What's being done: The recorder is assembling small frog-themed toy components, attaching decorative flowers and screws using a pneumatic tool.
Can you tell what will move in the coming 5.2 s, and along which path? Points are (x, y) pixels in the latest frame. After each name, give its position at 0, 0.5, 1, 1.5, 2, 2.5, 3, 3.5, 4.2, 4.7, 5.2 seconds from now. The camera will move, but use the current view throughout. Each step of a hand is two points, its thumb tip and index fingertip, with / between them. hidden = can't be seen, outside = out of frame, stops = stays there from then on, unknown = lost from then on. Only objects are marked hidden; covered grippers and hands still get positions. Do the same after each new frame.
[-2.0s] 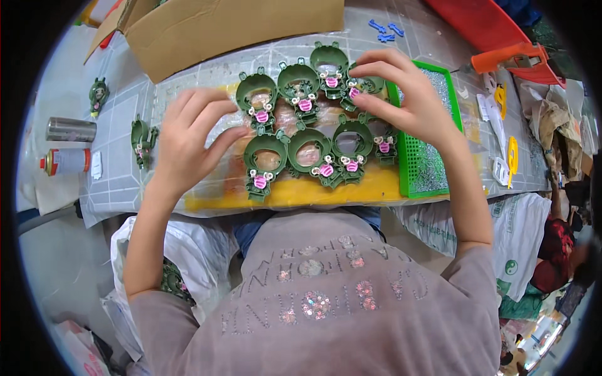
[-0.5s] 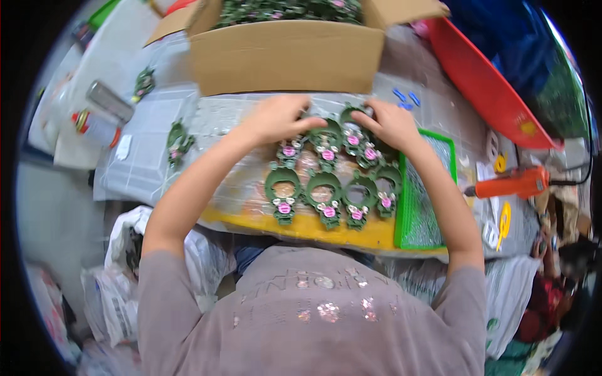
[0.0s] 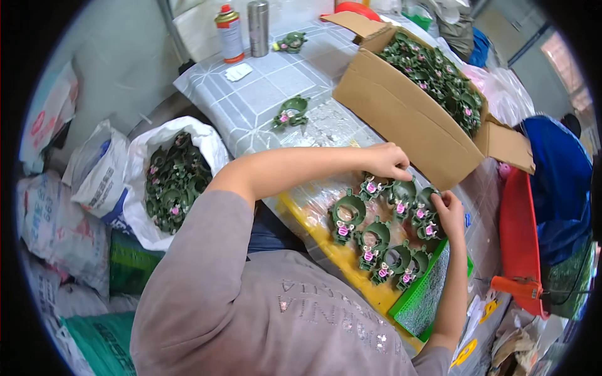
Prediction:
pair of green frog toy shells: (387, 191) (210, 138) (176, 169) hidden hidden hidden hidden hidden hidden hidden hidden
pair of green frog toy shells: (426, 216) (433, 160) (272, 148) (188, 182) (176, 178) hidden hidden hidden hidden hidden hidden
green frog toy shell: (292, 112) (292, 112) (292, 112) (292, 112) (292, 112) (292, 112) (292, 112) (292, 112) (292, 112) (296, 124) (316, 193)
left hand: (408, 178)/(394, 172) (209, 111)/(206, 124) (167, 144)/(166, 156) (144, 170)/(123, 163) (97, 159)/(92, 160) (125, 184)/(124, 192) (130, 217)/(124, 224) (127, 218)/(119, 225) (214, 109)/(222, 93) (313, 107)/(307, 106) (340, 171)/(338, 167)
right hand: (434, 195)/(439, 202) (435, 135)/(437, 145) (257, 122)/(273, 125) (173, 165)/(187, 162) (165, 168)/(171, 162) (170, 180)/(171, 169) (178, 174)/(183, 169) (170, 220)/(175, 219) (392, 196)/(403, 192) (399, 251)/(410, 239) (391, 243)/(401, 237)

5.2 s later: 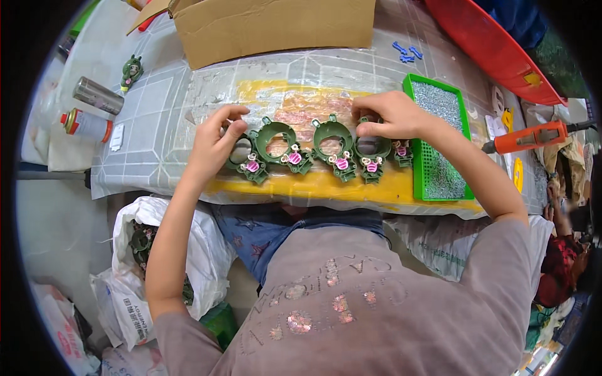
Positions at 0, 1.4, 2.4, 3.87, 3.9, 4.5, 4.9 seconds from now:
pair of green frog toy shells: (385, 150) (399, 98) (161, 271) hidden hidden hidden hidden
green frog toy shell: (246, 158) (151, 306) hidden hidden hidden hidden hidden
green frog toy shell: (281, 147) (151, 285) hidden hidden hidden hidden hidden
green frog toy shell: (334, 147) (334, 147) hidden (329, 149) (334, 150) (153, 229) (146, 247)
left hand: (245, 121)/(243, 118) (142, 274)/(138, 281) (197, 276)/(167, 261) (207, 223)/(192, 208) (209, 220)/(197, 208) (131, 227)/(111, 217) (116, 207)/(117, 204)
right hand: (355, 135)/(362, 119) (386, 66)/(395, 66) (145, 275)/(153, 251) (325, 125)/(319, 115) (333, 122)/(331, 115) (164, 185)/(167, 183) (160, 233)/(161, 226)

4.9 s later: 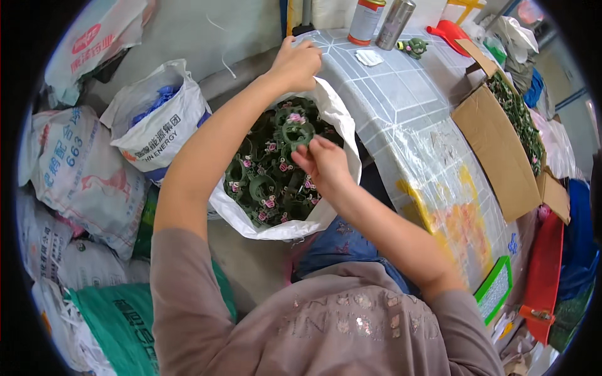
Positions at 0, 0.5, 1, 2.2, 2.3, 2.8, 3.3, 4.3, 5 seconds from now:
green frog toy shell: hidden hidden hidden hidden hidden (539, 156) (503, 237) (498, 250) (498, 250)
left hand: (307, 76)/(308, 75) (315, 122)/(322, 108) (292, 141)/(292, 117) (497, 147)/(512, 141) (497, 146)/(512, 140) (497, 148)/(513, 141) (497, 139)/(513, 133) (497, 146)/(513, 140) (496, 139)/(512, 134)
right hand: (312, 140)/(309, 136) (311, 117)/(309, 114) (473, 208)/(453, 188) (528, 167)/(526, 163) (521, 159)/(521, 156) (545, 153)/(542, 156) (506, 223)/(503, 231) (525, 183)/(527, 180) (539, 190)/(538, 195)

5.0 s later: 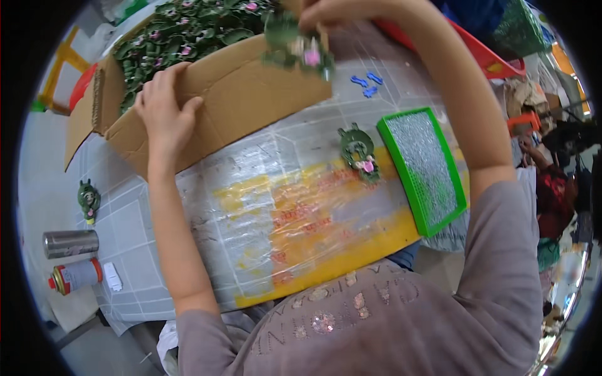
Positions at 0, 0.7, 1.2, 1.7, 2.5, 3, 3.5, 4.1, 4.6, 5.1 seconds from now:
green frog toy shell: (296, 45) (341, 158) stops
green frog toy shell: hidden hidden hidden outside (394, 201) (388, 206) (389, 203) (397, 206) stops
green frog toy shell: hidden hidden hidden hidden hidden (100, 73) (377, 223) stops
left hand: (196, 97)/(191, 65) (200, 100)/(194, 68) (209, 102)/(201, 70) (211, 101)/(202, 68) (118, 90)/(121, 83) (85, 63)/(87, 60) (334, 181)/(329, 167) (231, 81)/(220, 62) (153, 98)/(147, 91) (148, 88)/(143, 81)
right hand: (305, 28)/(314, 27) (342, 124)/(352, 116) (262, 43)/(273, 40) outside (405, 196)/(411, 199) (415, 154)/(429, 163) (398, 181)/(405, 176) (398, 137)/(407, 132) (195, 67)/(205, 58) (200, 62)/(204, 55)

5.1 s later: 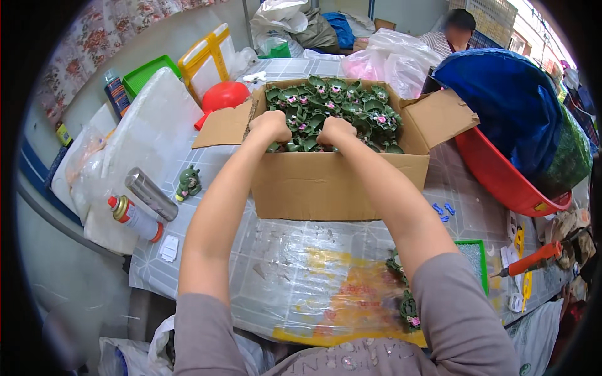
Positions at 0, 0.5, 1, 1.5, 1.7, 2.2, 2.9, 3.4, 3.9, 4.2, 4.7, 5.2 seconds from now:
green frog toy shell: hidden hidden (314, 182) (385, 299) (381, 296) (383, 312) stops
green frog toy shell: hidden hidden (365, 159) (373, 255) (372, 257) stops
green frog toy shell: hidden hidden hidden hidden hidden hidden hidden hidden (307, 240) (331, 257) (340, 268) (340, 268)
green frog toy shell: hidden hidden hidden hidden hidden hidden hidden (335, 127) (418, 245) (408, 288) (369, 339) (355, 310)
left hand: (279, 140)/(275, 131) (281, 127)/(272, 126) (314, 181)/(307, 176) (386, 327)/(383, 324) (391, 325)/(387, 321) (272, 129)/(270, 126) (273, 128)/(272, 124) (253, 122)/(254, 120) (276, 257)/(286, 242) (308, 275)/(318, 260) (348, 337)/(345, 310) (352, 310)/(345, 292)
right hand: (323, 142)/(327, 136) (336, 120)/(342, 112) (376, 153)/(385, 160) (384, 251)/(392, 260) (384, 253)/(394, 260) (331, 139)/(339, 141) (318, 135)/(328, 135) (355, 123)/(363, 139) (429, 241)/(409, 248) (422, 284)/(402, 288) (386, 332)/(373, 338) (377, 250)/(374, 242)

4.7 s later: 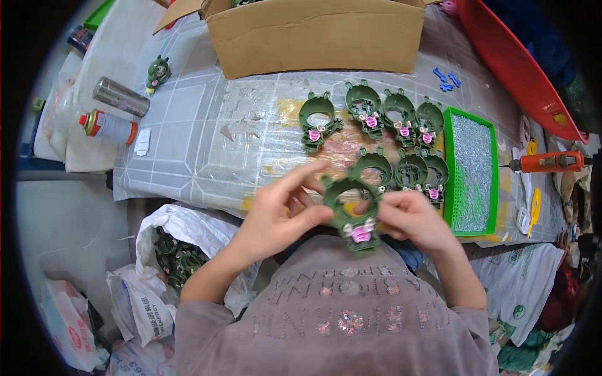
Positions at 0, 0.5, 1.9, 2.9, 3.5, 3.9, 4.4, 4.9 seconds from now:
green frog toy shell: (318, 120) (318, 120) (196, 146) (188, 140) stops
green frog toy shell: (353, 211) (339, 175) stops
green frog toy shell: hidden hidden (236, 1) outside (327, 103) (326, 117) stops
left hand: (326, 207)/(323, 170) (335, 176)/(330, 157) (184, 137)/(188, 127) (167, 142)/(166, 131) (272, 138)/(276, 115) (262, 52)/(249, 36) (257, 31)/(246, 15) (249, 38)/(243, 15)
right hand: (375, 205)/(361, 213) (361, 95)/(361, 92) outside outside (340, 87)/(349, 88) outside (248, 3)/(245, 3) (241, 0)/(241, 1)

